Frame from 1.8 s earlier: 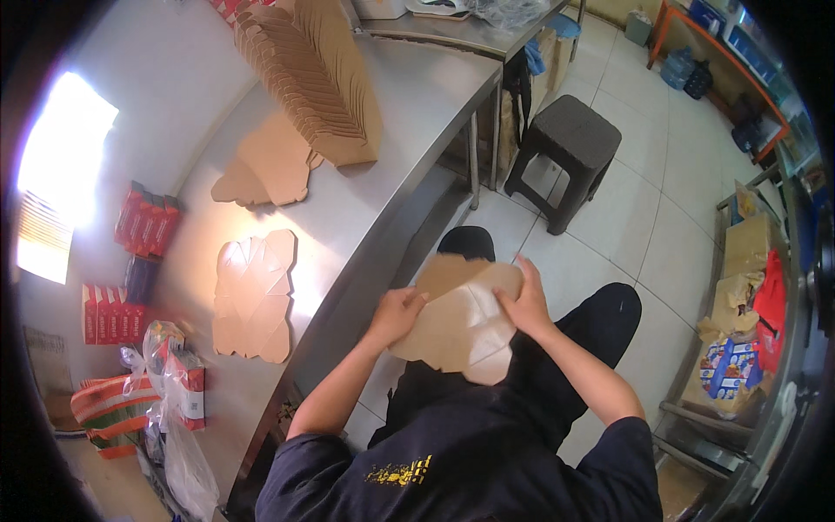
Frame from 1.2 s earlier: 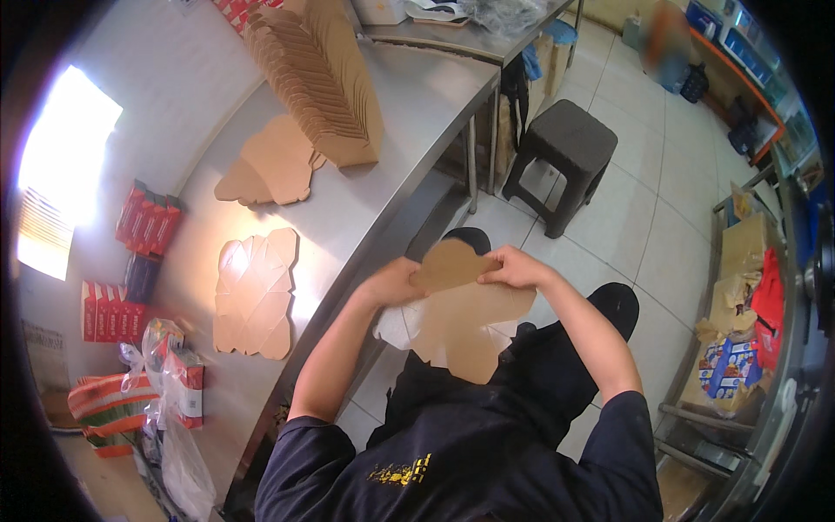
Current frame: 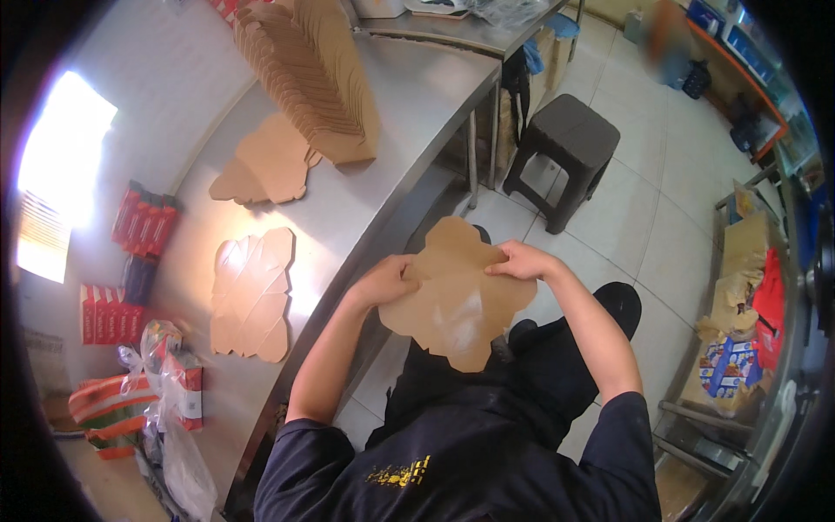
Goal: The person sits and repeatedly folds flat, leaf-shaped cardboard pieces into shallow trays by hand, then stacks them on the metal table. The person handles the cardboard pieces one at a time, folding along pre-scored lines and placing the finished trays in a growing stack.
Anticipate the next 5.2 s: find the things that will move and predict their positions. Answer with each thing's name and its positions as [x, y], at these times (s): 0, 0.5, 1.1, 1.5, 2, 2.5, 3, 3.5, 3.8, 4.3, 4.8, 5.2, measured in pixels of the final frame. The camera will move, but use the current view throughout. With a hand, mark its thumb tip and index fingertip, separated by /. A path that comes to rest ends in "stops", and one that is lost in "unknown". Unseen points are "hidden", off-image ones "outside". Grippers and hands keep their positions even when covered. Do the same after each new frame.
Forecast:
leaf-shaped brown cardboard blank: [457, 295] [459, 320] [464, 303] [459, 343] [214, 230] [269, 163] stops
leaf-shaped brown cardboard blank: [252, 294] [252, 294] [252, 294] [252, 294] [252, 294] [252, 294] [251, 295] [253, 294] [253, 294] [247, 291] [207, 296] [427, 300]
left hand: [417, 285]/[427, 270] [419, 294]/[423, 284] [427, 282]/[436, 271] [419, 315]/[436, 304] [196, 266]/[197, 255] [252, 255]/[224, 250] [242, 296]/[215, 293] [243, 295]/[215, 292] [243, 295]/[215, 292] [241, 296]/[206, 289] [205, 307]/[179, 290] [383, 298]/[360, 270]
right hand: [488, 273]/[480, 266] [496, 284]/[487, 259] [502, 276]/[489, 267] [502, 295]/[481, 285] [521, 288]/[523, 271] [528, 310]/[531, 292] [518, 310]/[520, 291] [521, 313]/[523, 294] [521, 314]/[524, 295] [522, 314]/[524, 295] [522, 315]/[524, 297] [546, 257]/[508, 260]

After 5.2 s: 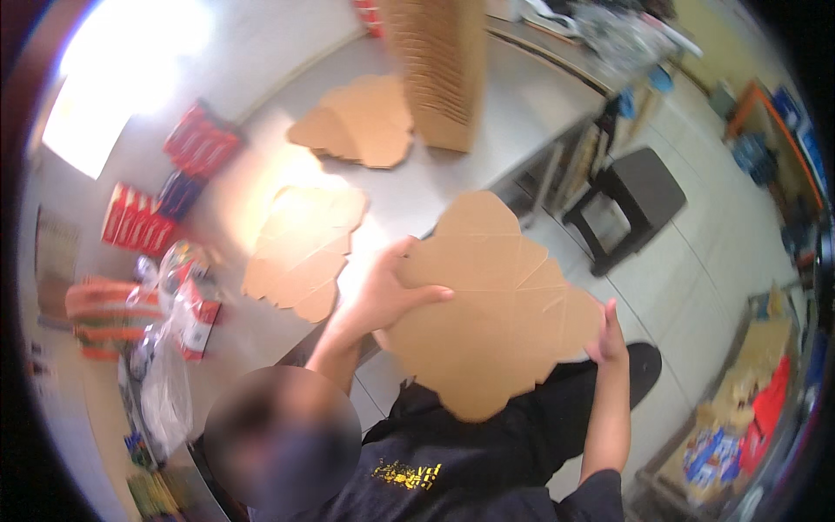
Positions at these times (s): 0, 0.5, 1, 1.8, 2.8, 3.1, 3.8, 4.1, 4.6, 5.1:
leaf-shaped brown cardboard blank: [485, 307] [502, 322] [496, 351] [531, 327] [505, 350] [522, 312] [484, 351] [489, 349] [529, 319] [490, 332]
left hand: [444, 291]/[428, 256] [478, 300]/[476, 278] [470, 315]/[484, 311] [467, 238]/[504, 283] [468, 326]/[474, 310] [474, 283]/[489, 300] [448, 313]/[466, 303] [454, 320]/[462, 305] [457, 254]/[495, 286] [460, 298]/[470, 287]
right hand: [600, 300]/[562, 291] [536, 315]/[543, 296] [529, 325]/[524, 317] [550, 307]/[544, 290] [532, 324]/[529, 292] [542, 313]/[543, 294] [517, 323]/[504, 309] [527, 327]/[529, 297] [549, 311]/[546, 295] [523, 308]/[520, 298]

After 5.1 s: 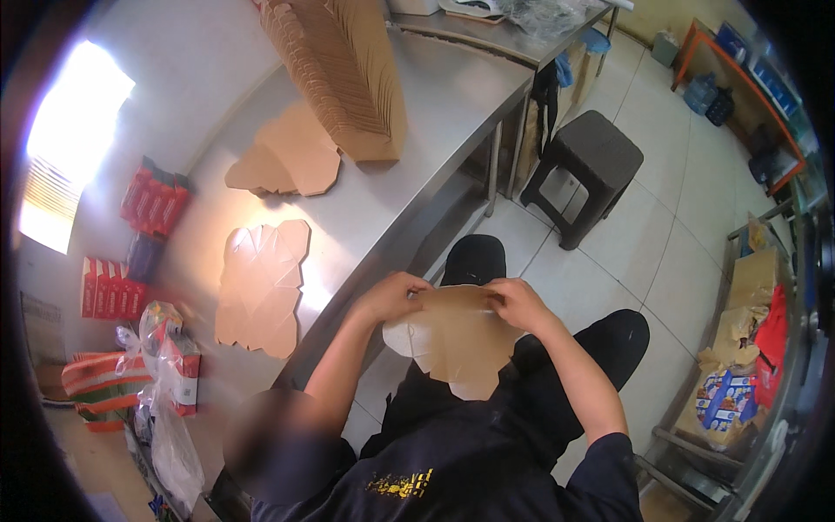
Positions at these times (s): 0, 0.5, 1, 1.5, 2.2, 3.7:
leaf-shaped brown cardboard blank: [458, 334] [473, 356] [468, 328] [479, 310] [463, 342] [382, 288]
left hand: [424, 305]/[432, 292] [431, 336]/[447, 324] [439, 303]/[441, 307] [454, 267]/[463, 277] [432, 316]/[442, 302] [308, 289]/[319, 278]
right hand: [490, 302]/[486, 292] [499, 320]/[475, 307] [516, 305]/[528, 276] [510, 297]/[505, 285] [499, 324]/[503, 287] [545, 293]/[556, 272]

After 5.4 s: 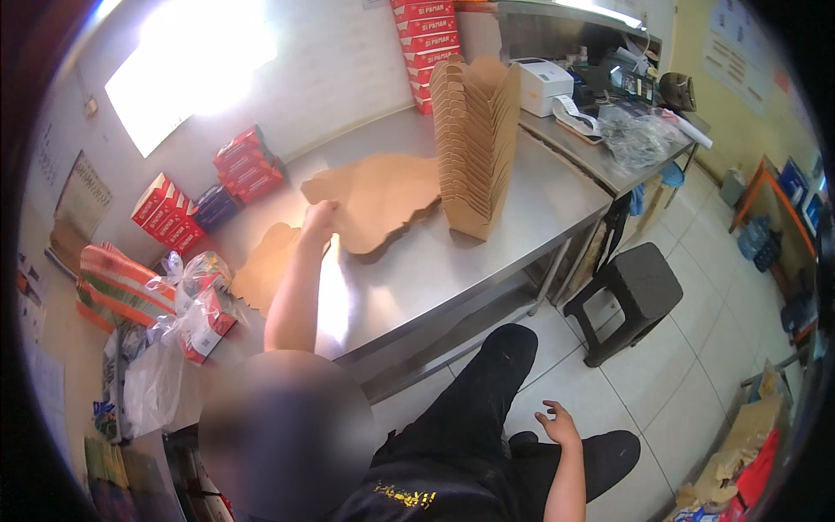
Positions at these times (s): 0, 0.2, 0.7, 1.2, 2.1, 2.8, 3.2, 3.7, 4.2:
leaf-shaped brown cardboard blank: [369, 198] [328, 222] [322, 239] [341, 229] [321, 222] [551, 368] [546, 390] [551, 404] [545, 396]
left hand: [335, 201]/[337, 200] [302, 214]/[285, 204] [331, 222]/[312, 186] [335, 225]/[316, 201] [290, 181]/[287, 182] [520, 336]/[513, 338] [545, 367]/[550, 366] [550, 357]/[565, 380] [551, 376]/[553, 380]
right hand: [537, 415]/[547, 402] [534, 413]/[545, 400] [536, 416]/[547, 404] [535, 417]/[545, 407] [528, 413]/[538, 403] [616, 387]/[617, 379] [586, 381]/[598, 376] [580, 383]/[583, 383] [582, 382]/[584, 381]

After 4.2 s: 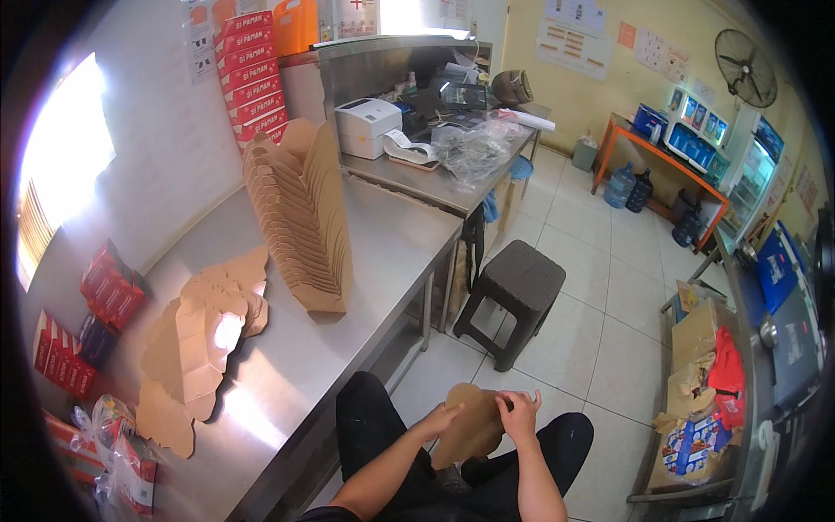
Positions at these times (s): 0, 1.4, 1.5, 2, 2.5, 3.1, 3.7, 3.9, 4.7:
leaf-shaped brown cardboard blank: [470, 425] [480, 429] [478, 426] [474, 407] [478, 410] [469, 408] [459, 416] [469, 420] [469, 395]
left hand: [466, 406]/[470, 408] [472, 401]/[469, 400] [468, 397]/[464, 397] [456, 385]/[452, 382] [457, 391]/[451, 396] [443, 387]/[440, 387] [461, 400]/[452, 383] [472, 412]/[469, 397] [450, 389]/[448, 392]
right hand: [497, 399]/[500, 397] [479, 405]/[480, 392] [485, 399]/[489, 385] [480, 411]/[479, 407] [481, 411]/[482, 407] [479, 413]/[483, 411] [478, 413]/[480, 406] [476, 415]/[476, 406] [479, 409]/[486, 410]

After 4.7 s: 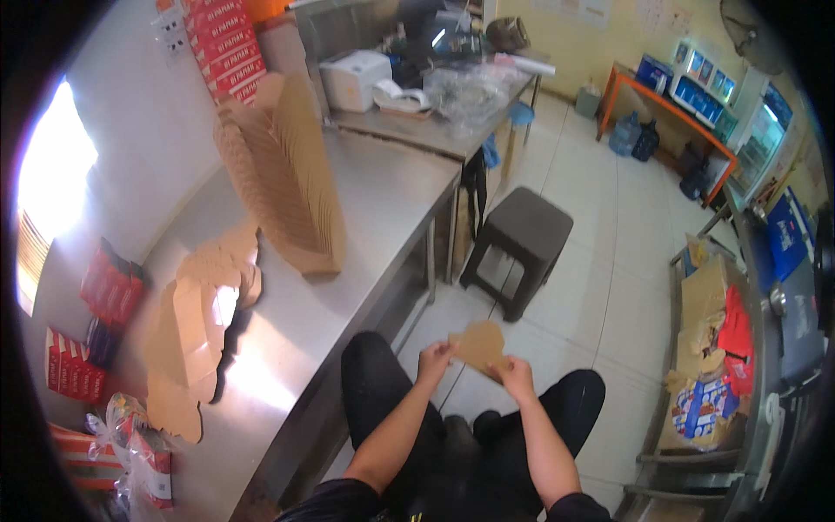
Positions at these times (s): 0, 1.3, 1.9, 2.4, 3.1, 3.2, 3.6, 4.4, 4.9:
leaf-shaped brown cardboard blank: [479, 350] [484, 390] [481, 370] [486, 391] [474, 361] [479, 355] [484, 346] [466, 355] [469, 356]
left hand: [459, 344]/[457, 347] [476, 362]/[472, 358] [484, 373]/[481, 351] [479, 366]/[475, 363] [455, 350]/[451, 351] [457, 351]/[454, 353] [459, 365]/[455, 361] [342, 444]/[344, 448] [340, 437]/[343, 442]
right hand: [489, 364]/[497, 365] [489, 362]/[504, 354] [490, 368]/[492, 363] [491, 371]/[511, 355] [504, 366]/[505, 359] [509, 361]/[509, 353] [507, 354]/[513, 346] [492, 357]/[497, 352] [493, 357]/[497, 352]

